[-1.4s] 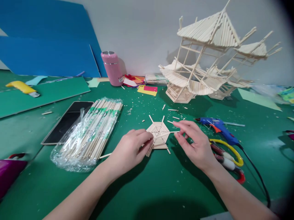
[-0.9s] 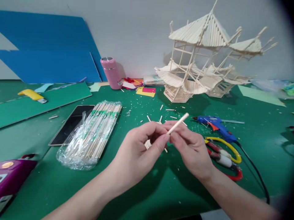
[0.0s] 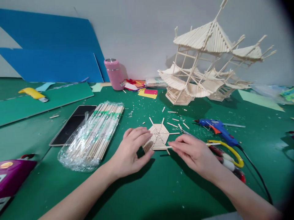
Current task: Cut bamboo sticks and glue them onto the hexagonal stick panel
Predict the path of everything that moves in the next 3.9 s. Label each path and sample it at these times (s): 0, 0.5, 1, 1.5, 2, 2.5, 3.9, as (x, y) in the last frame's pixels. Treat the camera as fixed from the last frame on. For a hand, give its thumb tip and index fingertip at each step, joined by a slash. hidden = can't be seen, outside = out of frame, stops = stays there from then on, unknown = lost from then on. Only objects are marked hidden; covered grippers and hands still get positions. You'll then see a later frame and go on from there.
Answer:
long bamboo stick: (193, 145) (182, 150) (181, 150) (179, 148) stops
right hand: (176, 148)/(167, 146) (168, 152)/(163, 153) (168, 150)/(162, 151) (167, 149)/(163, 147) (172, 151)/(170, 146) (172, 150)/(169, 150) (171, 148)/(168, 150)

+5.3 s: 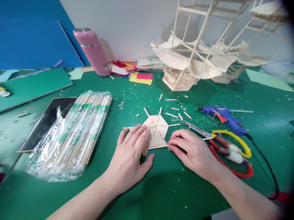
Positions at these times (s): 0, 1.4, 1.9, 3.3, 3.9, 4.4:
long bamboo stick: (181, 143) (181, 143) (180, 143) (180, 143) (183, 145) (201, 156)
left hand: (149, 152)/(152, 132) (149, 148)/(151, 131) (149, 149)/(150, 131) (148, 148)/(151, 131) (148, 149)/(152, 131) (170, 162)/(174, 152)
right hand: (172, 145)/(168, 146) (171, 145)/(168, 146) (173, 147)/(167, 146) (172, 145)/(168, 147) (172, 147)/(168, 149) (182, 157)/(175, 158)

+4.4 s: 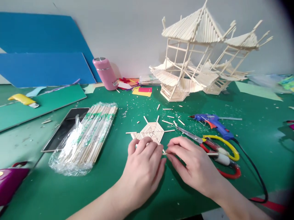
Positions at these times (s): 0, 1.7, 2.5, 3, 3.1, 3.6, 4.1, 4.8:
long bamboo stick: (186, 153) (159, 115) (169, 123) (172, 125) (175, 126) (177, 129) (177, 129) (182, 134)
scissors with red and yellow handles: (209, 145) (187, 154) (173, 155) (175, 157) (175, 159) (178, 159) (180, 159) (181, 161)
left hand: (162, 158)/(166, 151) (144, 138)/(148, 142) (147, 144)/(152, 150) (147, 147)/(152, 155) (148, 149)/(154, 156) (151, 150)/(158, 158) (154, 149)/(158, 155) (150, 152)/(150, 158)
right hand: (171, 154)/(166, 156) (189, 169)/(187, 144) (175, 173)/(172, 147) (176, 171)/(172, 149) (176, 173)/(174, 149) (180, 175)/(177, 149) (181, 170)/(176, 148) (181, 174)/(178, 149)

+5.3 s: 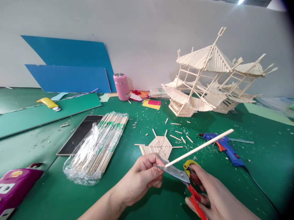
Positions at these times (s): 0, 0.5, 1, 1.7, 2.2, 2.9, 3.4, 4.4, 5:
long bamboo stick: (194, 151) (201, 160) (200, 160) (195, 155) (176, 134) (187, 163) (186, 168) (176, 123) (178, 124)
scissors with red and yellow handles: (191, 182) (195, 188) (195, 189) (194, 188) (213, 171) (225, 174) stops
left hand: (164, 169)/(162, 173) (169, 176)/(167, 180) (170, 177)/(167, 180) (169, 176)/(165, 179) (160, 155)/(159, 163) (161, 167)/(165, 171) (156, 167)/(160, 175) (152, 144)/(156, 146) (154, 146)/(158, 147)
right hand: (189, 197)/(185, 168) (195, 206)/(190, 173) (195, 207)/(187, 175) (192, 204)/(189, 175) (214, 184)/(215, 167) (174, 163)/(169, 168) (171, 165)/(167, 172) (163, 127)/(160, 124) (196, 135)/(192, 129)

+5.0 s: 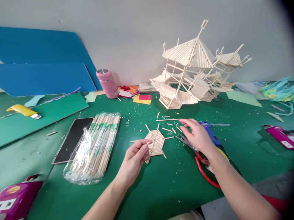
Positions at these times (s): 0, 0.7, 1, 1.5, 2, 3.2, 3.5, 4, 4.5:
short bamboo stick piece: (147, 143) (149, 146) (149, 146) (148, 144) (150, 148) (152, 155) (149, 148) (136, 139) (143, 142)
scissors with red and yellow handles: (202, 157) (202, 157) (202, 154) (202, 156) (182, 161) (179, 168) (204, 153) (202, 158) (202, 158)
left hand: (148, 144)/(151, 143) (150, 146)/(152, 150) (150, 146)/(151, 149) (149, 146)/(150, 150) (150, 150)/(154, 154) (156, 158)/(159, 163) (149, 148)/(153, 151) (136, 139)/(138, 139) (145, 143)/(147, 146)
right hand: (183, 126)/(180, 121) (210, 134)/(211, 129) (208, 154)/(206, 147) (213, 169)/(209, 153) (184, 173)/(182, 152) (175, 178)/(180, 174) (200, 163)/(201, 152) (208, 134)/(211, 131) (210, 139)/(205, 137)

